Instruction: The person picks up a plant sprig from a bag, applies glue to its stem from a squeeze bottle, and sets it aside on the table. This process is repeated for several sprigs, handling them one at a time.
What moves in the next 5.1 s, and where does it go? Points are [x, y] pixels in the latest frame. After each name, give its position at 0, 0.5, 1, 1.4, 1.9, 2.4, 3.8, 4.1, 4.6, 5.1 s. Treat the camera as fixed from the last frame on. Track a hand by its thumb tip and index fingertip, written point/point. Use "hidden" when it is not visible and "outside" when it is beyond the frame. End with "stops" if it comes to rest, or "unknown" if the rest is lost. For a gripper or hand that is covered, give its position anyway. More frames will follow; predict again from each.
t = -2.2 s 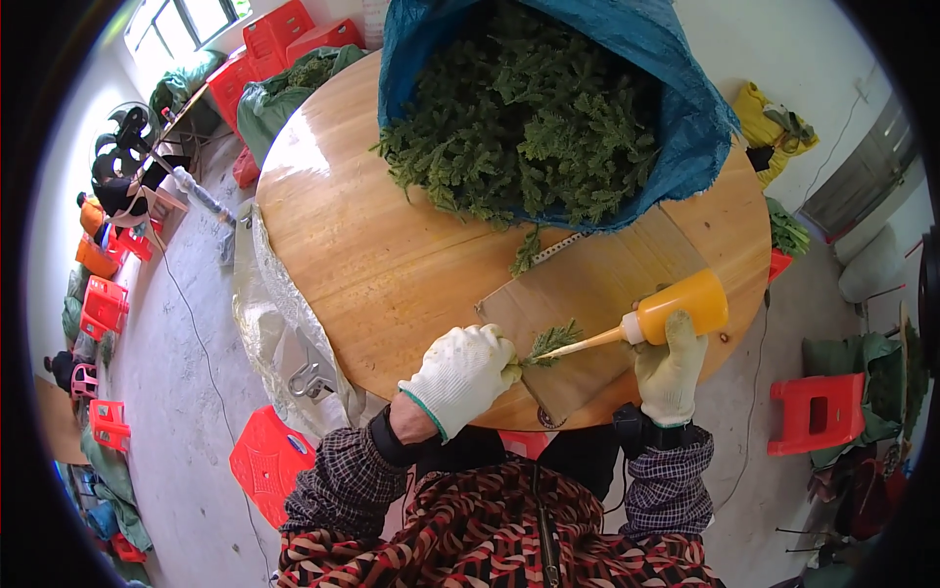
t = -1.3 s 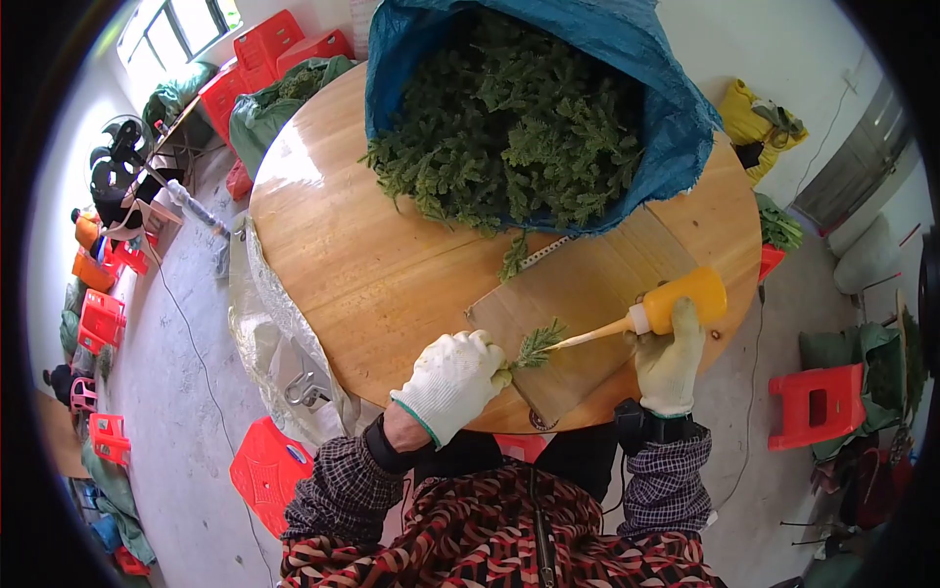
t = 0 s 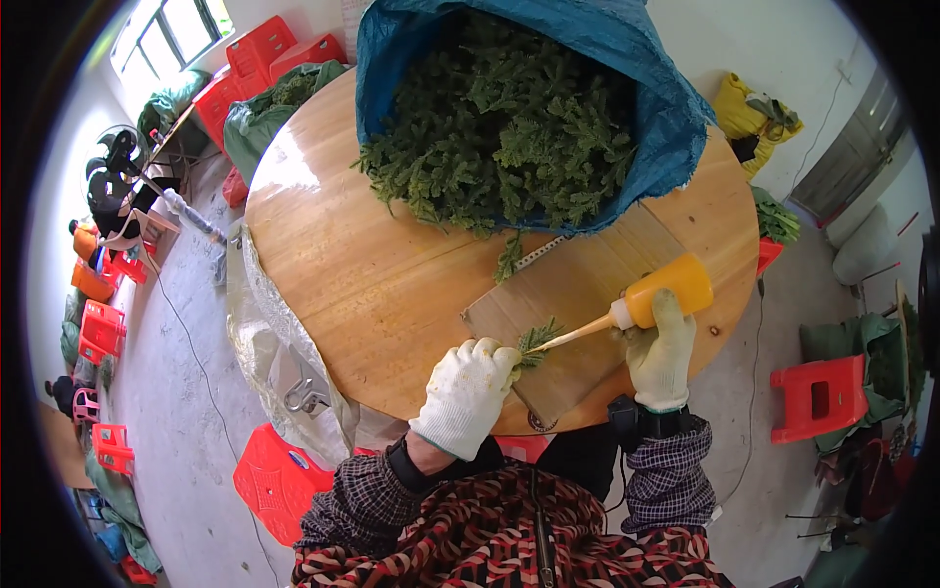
orange squeeze glue bottle: [664, 291] [675, 288] [682, 288] [691, 294] [697, 303] [698, 305] stops
green plant sprig: [536, 344] [534, 346] [534, 344] [536, 343] [532, 344] [268, 321] hidden hidden hidden hidden
green plant sprig: [510, 257] [510, 257] [510, 257] [510, 257] [510, 257] [510, 257] [531, 330] [531, 334] [554, 348] [553, 332]
left hand: [510, 376]/[508, 365] [508, 375]/[508, 364] [508, 373]/[508, 364] [509, 373]/[508, 364] [503, 370]/[501, 362] [270, 343]/[264, 336] [527, 357]/[524, 352] [516, 387]/[516, 365] [541, 375]/[546, 353] [533, 372]/[541, 346]
right hand: [668, 294]/[644, 287] [680, 286]/[660, 279] [684, 285]/[666, 279] [695, 289]/[677, 284] [708, 294]/[690, 287] [710, 296]/[693, 287] [710, 300]/[690, 293] stops

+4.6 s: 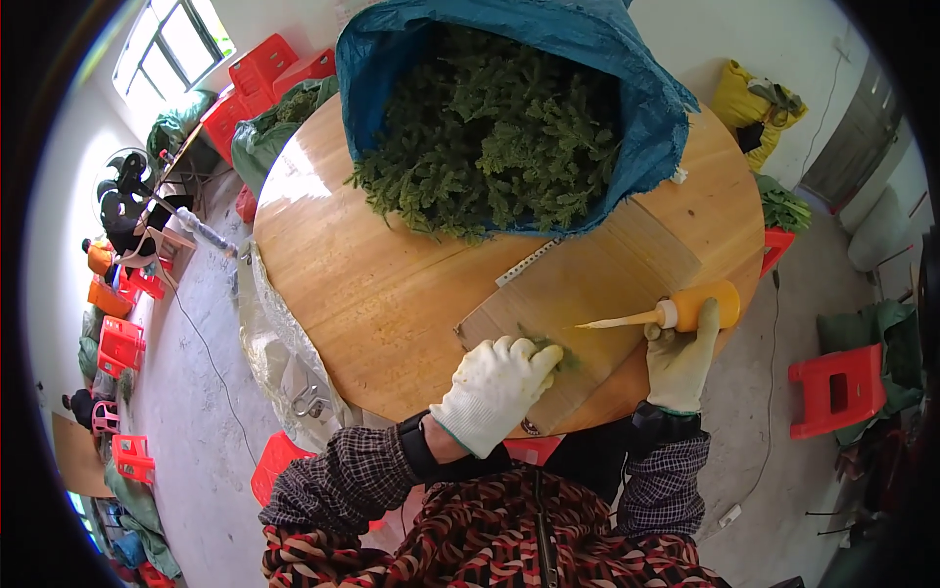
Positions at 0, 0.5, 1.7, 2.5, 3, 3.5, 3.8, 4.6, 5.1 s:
orange squeeze glue bottle: [698, 307] [698, 308] [659, 327] [676, 331] [672, 330] [688, 321] [694, 319] [718, 331] [709, 346]
green plant sprig: [549, 351] [547, 336] [545, 327] [549, 325] [547, 327] [547, 322] [548, 320] [543, 343] [541, 363]
left hand: [537, 379]/[541, 357] [528, 376]/[535, 350] [542, 394]/[539, 352] [542, 394]/[539, 349] [542, 395]/[539, 352] [541, 394]/[538, 352] [539, 394]/[536, 353] [527, 401]/[523, 363] [524, 394]/[524, 371]
right hand: [714, 298]/[692, 291] [713, 302]/[691, 294] [652, 332]/[645, 311] [672, 333]/[668, 312] [664, 334]/[665, 309] [685, 323]/[682, 300] [696, 320]/[685, 301] [728, 334]/[709, 311] [717, 352]/[700, 324]

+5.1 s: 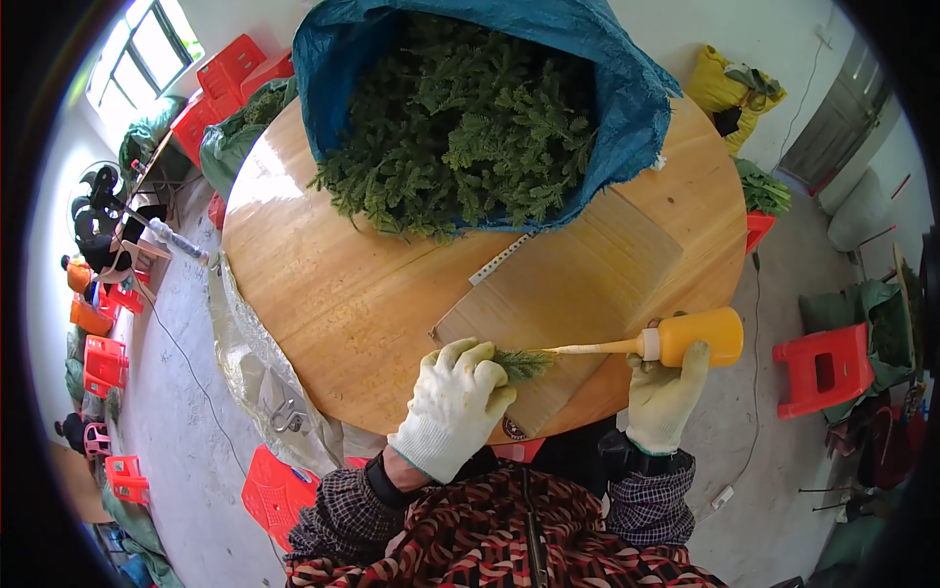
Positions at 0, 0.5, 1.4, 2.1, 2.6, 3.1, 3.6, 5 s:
orange squeeze glue bottle: [695, 340] [669, 345] [677, 329] [684, 327] [693, 325] stops
green plant sprig: [520, 365] [512, 362] hidden [519, 361] [516, 373] [281, 353] [263, 362] hidden
right hand: [703, 346]/[685, 317] [675, 353]/[658, 322] [682, 331]/[665, 311] [691, 327]/[670, 312] [701, 320]/[680, 308] [701, 318]/[684, 305] [698, 320]/[679, 307] [701, 326]/[682, 311]

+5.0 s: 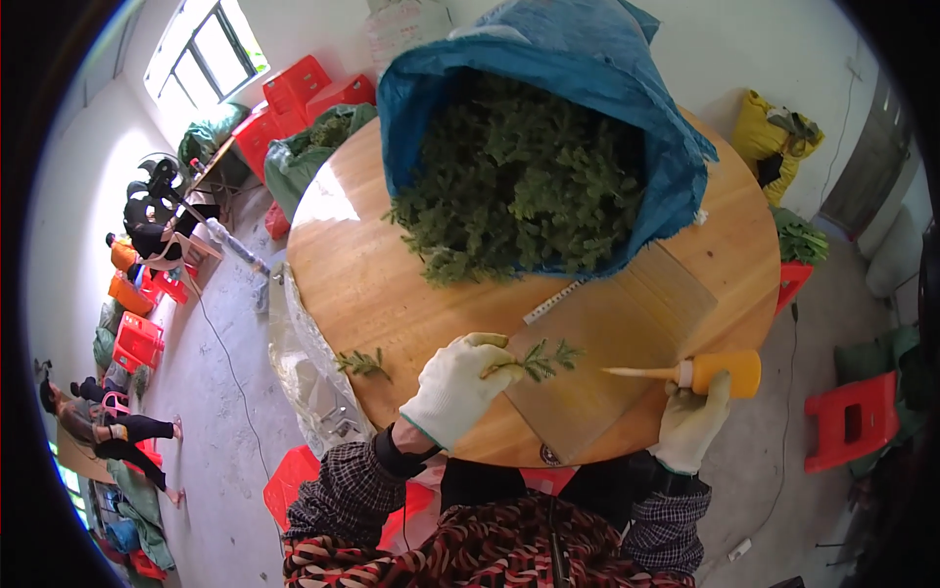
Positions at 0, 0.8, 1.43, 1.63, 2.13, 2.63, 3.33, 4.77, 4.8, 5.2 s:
orange squeeze glue bottle: [721, 373] [683, 358] [720, 355] [709, 352] [680, 351] [677, 348] [696, 345] [667, 353] [667, 353] [683, 346]
green plant sprig: [543, 360] [560, 377] [568, 372] [568, 372] [571, 374] [570, 373] [569, 375] [543, 380] stops
left hand: [512, 367]/[505, 358] [526, 396]/[519, 383] [563, 433]/[560, 394] [565, 445]/[566, 405] [564, 447]/[566, 412] [569, 445]/[565, 411] [565, 446]/[566, 415] [541, 436]/[544, 402] [541, 435]/[544, 402] unknown
right hand: [726, 372]/[711, 357] [685, 364]/[668, 343] [728, 354]/[709, 335] [715, 354]/[697, 333] [677, 355]/[668, 333] [674, 351]/[664, 337] [694, 348]/[687, 329] [666, 357]/[654, 340] [664, 358]/[653, 341] [679, 350]/[666, 335]

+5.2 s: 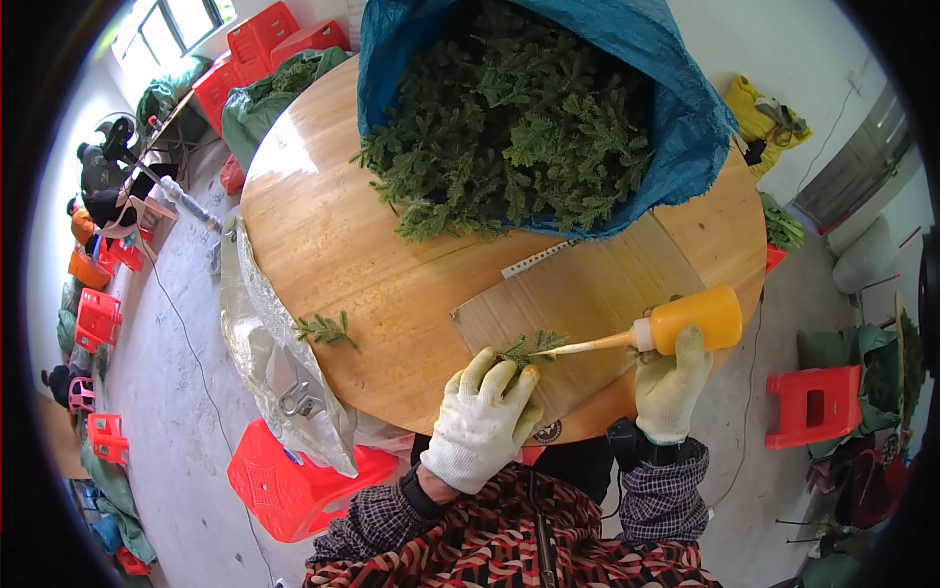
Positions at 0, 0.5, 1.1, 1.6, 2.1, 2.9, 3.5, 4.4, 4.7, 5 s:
orange squeeze glue bottle: [690, 322] [662, 308] [685, 304] [686, 309] [682, 306] [700, 310] [713, 321] stops
green plant sprig: [532, 350] [531, 351] [531, 353] [533, 351] [532, 351] [530, 350] [448, 336] hidden hidden hidden
green plant sprig: [326, 329] [326, 329] [326, 329] [326, 329] [326, 329] [326, 329] [326, 329] [326, 329] [334, 331] [403, 334]
right hand: [689, 326]/[671, 308] [660, 308]/[642, 302] [683, 304]/[665, 299] [685, 309]/[667, 301] [680, 306]/[664, 297] [702, 309]/[686, 299] [718, 317]/[708, 306] [718, 321]/[710, 308] [715, 321]/[704, 308] [716, 323]/[703, 311]

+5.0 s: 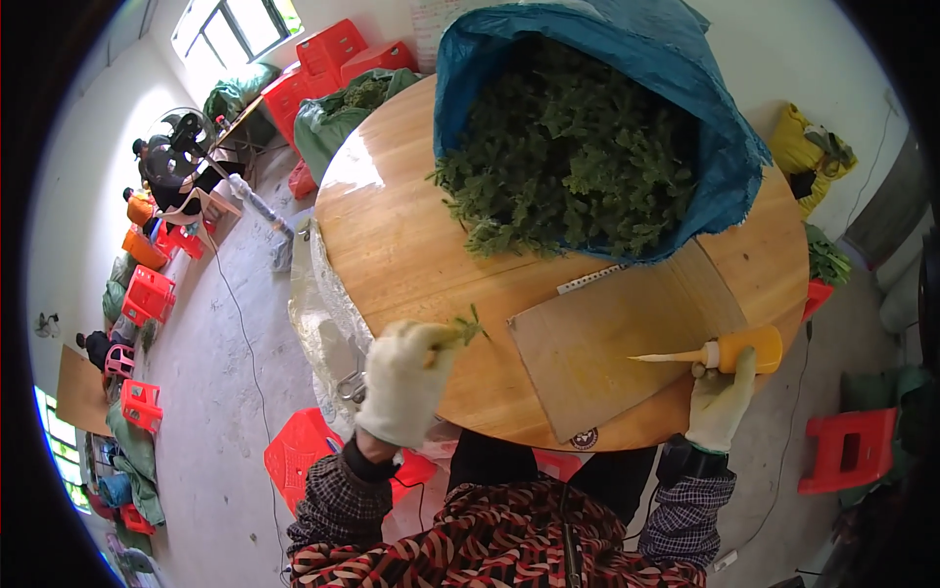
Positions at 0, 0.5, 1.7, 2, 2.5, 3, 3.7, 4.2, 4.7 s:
orange squeeze glue bottle: [745, 351] [745, 352] [744, 353] [746, 353] [747, 354] [748, 356] [748, 355] [731, 344] [709, 343]
green plant sprig: [464, 329] [477, 315] [561, 342] [571, 349] [561, 340] [561, 342] [593, 365] [582, 363] [580, 363]
left hand: [448, 340]/[443, 338] [480, 349]/[471, 336] [514, 367]/[522, 358] [521, 382]/[539, 367] [529, 379]/[536, 366] [525, 372]/[528, 365] [549, 403]/[563, 380] [549, 407]/[565, 386] [552, 406]/[568, 386]
right hand: [750, 347]/[739, 336] [752, 348]/[737, 338] [753, 349]/[737, 339] [754, 350]/[737, 340] [754, 352]/[737, 339] [755, 352]/[738, 340] [757, 355]/[741, 341] [736, 352]/[717, 329] [705, 347]/[694, 330]

